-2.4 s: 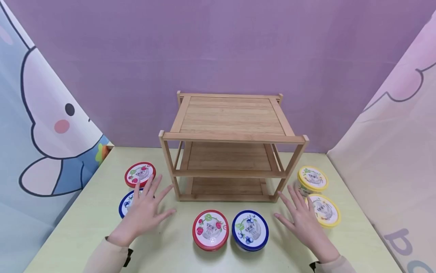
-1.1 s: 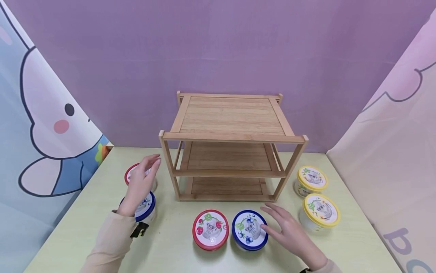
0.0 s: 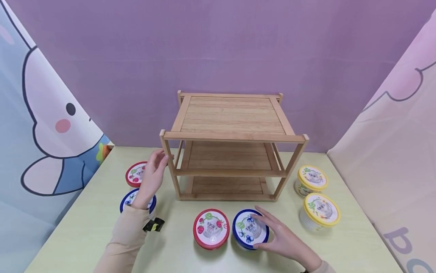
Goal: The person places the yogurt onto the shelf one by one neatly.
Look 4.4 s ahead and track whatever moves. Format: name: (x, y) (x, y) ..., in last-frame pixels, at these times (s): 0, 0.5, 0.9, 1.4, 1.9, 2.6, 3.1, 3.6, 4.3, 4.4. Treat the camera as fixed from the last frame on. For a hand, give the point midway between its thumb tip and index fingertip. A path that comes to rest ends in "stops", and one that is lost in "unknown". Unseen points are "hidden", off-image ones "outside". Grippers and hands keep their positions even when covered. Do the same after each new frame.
blue-lidded yogurt tub: (251, 231) (250, 230) (251, 228) (251, 225) (252, 223) stops
right hand: (250, 232) (249, 232) (249, 230) (248, 226) stops

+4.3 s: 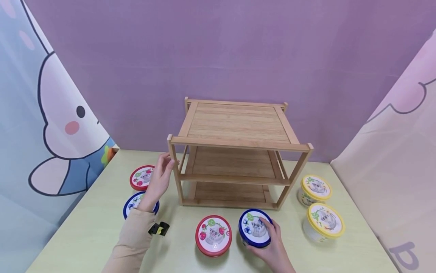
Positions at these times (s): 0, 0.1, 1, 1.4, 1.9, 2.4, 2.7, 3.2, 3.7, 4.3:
blue-lidded yogurt tub: (256, 229) (256, 229) (257, 227) (262, 219) (262, 204) (254, 192) (249, 182) (238, 161) (227, 135) (214, 112)
right hand: (252, 233) (252, 233) (253, 229) (260, 219) (261, 204) (255, 191) (249, 180) (239, 158) (228, 127) (214, 100)

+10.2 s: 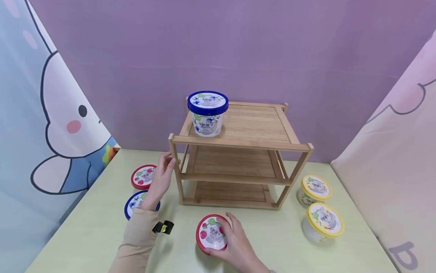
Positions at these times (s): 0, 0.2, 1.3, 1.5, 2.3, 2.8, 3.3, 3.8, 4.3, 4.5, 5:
red-lidded yogurt tub: (214, 235) (214, 235) (216, 233) (218, 232) (218, 231) (218, 230) (219, 230) (219, 230) (220, 229) (222, 227) (229, 221)
right hand: (209, 236) (209, 237) (212, 236) (214, 235) (216, 231) (216, 232) (216, 233) (215, 233) (217, 231) (219, 229) (226, 222)

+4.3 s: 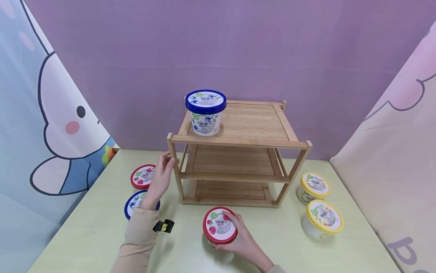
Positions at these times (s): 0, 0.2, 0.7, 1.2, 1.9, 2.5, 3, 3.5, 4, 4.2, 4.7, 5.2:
red-lidded yogurt tub: (220, 227) (222, 225) (228, 219) (234, 211) (245, 196) (256, 182) (267, 164) (275, 145) (280, 125) (281, 119) (278, 114) (276, 115)
right hand: (217, 229) (219, 227) (226, 220) (233, 211) (246, 197) (258, 183) (271, 164) (280, 140) (285, 118) (286, 111) (282, 103) (280, 105)

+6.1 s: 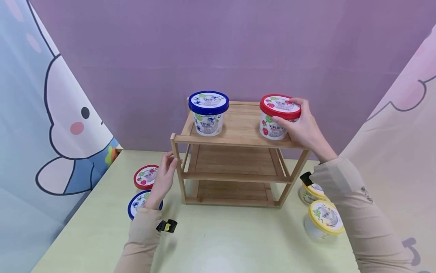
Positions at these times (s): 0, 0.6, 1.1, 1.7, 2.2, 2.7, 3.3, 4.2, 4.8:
right hand: (283, 107) (295, 109) (310, 122) (322, 147) (327, 171) (325, 188) (325, 204) (323, 216) (322, 217)

